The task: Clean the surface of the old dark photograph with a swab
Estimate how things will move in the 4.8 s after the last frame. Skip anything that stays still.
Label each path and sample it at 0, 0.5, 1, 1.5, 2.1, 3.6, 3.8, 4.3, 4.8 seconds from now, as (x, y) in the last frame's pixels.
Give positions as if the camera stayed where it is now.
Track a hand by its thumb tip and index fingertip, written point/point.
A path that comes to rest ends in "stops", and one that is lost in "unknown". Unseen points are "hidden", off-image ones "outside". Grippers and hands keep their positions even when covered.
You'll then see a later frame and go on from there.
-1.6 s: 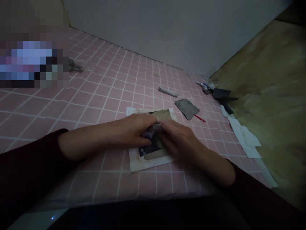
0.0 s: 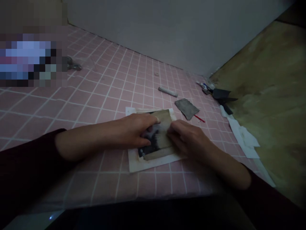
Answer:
right hand: (167, 134)/(167, 138) (164, 136)/(162, 140) (162, 135)/(161, 139) (167, 137)/(167, 141) (162, 137)/(160, 141) (162, 135)/(159, 137) (167, 133)/(166, 136) (163, 134)/(160, 136) (163, 134)/(159, 136)

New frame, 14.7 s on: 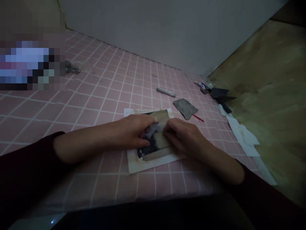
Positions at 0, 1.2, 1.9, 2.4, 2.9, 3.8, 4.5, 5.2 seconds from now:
right hand: (165, 132)/(164, 134) (164, 132)/(163, 134) (163, 131)/(162, 134) (163, 131)/(162, 133) (161, 132)/(157, 134) (164, 131)/(163, 132) (161, 132)/(159, 132) (160, 133)/(156, 135)

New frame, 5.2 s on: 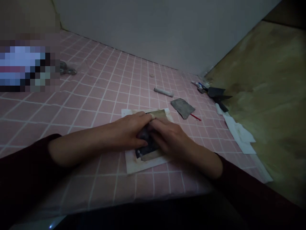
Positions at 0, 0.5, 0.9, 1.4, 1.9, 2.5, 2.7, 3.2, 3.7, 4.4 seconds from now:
small metal ring: hidden hidden hidden (165, 132) (171, 130) (168, 130) (167, 129) (167, 129) (168, 130) (172, 128)
left hand: (146, 142)/(147, 132) (146, 143)/(148, 133) (146, 142)/(147, 133) (146, 142)/(147, 133) (146, 143)/(153, 126) (145, 143)/(149, 131) (145, 144)/(151, 129) (146, 146)/(155, 127) (147, 146)/(154, 128) (147, 144)/(156, 125)
right hand: (159, 134)/(155, 136) (163, 133)/(162, 135) (162, 132)/(161, 135) (167, 133)/(167, 131) (173, 128)/(170, 127) (168, 131)/(170, 129) (169, 131)/(169, 129) (169, 132)/(168, 130) (169, 133)/(166, 130) (172, 129)/(170, 126)

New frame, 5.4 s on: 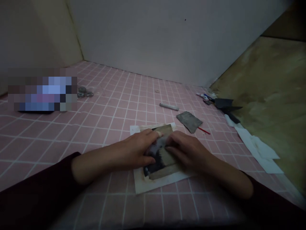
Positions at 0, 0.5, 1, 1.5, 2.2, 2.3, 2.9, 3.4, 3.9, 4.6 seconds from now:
small metal ring: (166, 146) (158, 141) (158, 140) (169, 147) (166, 148) (168, 149) (172, 144) (158, 141) hidden hidden
right hand: (168, 148)/(167, 149) (165, 149)/(162, 151) (165, 148)/(162, 150) (168, 148)/(166, 150) (171, 149)/(167, 151) (172, 151)/(169, 151) (171, 146)/(166, 142) (164, 148)/(162, 150) (166, 149)/(163, 152) (166, 147)/(161, 149)

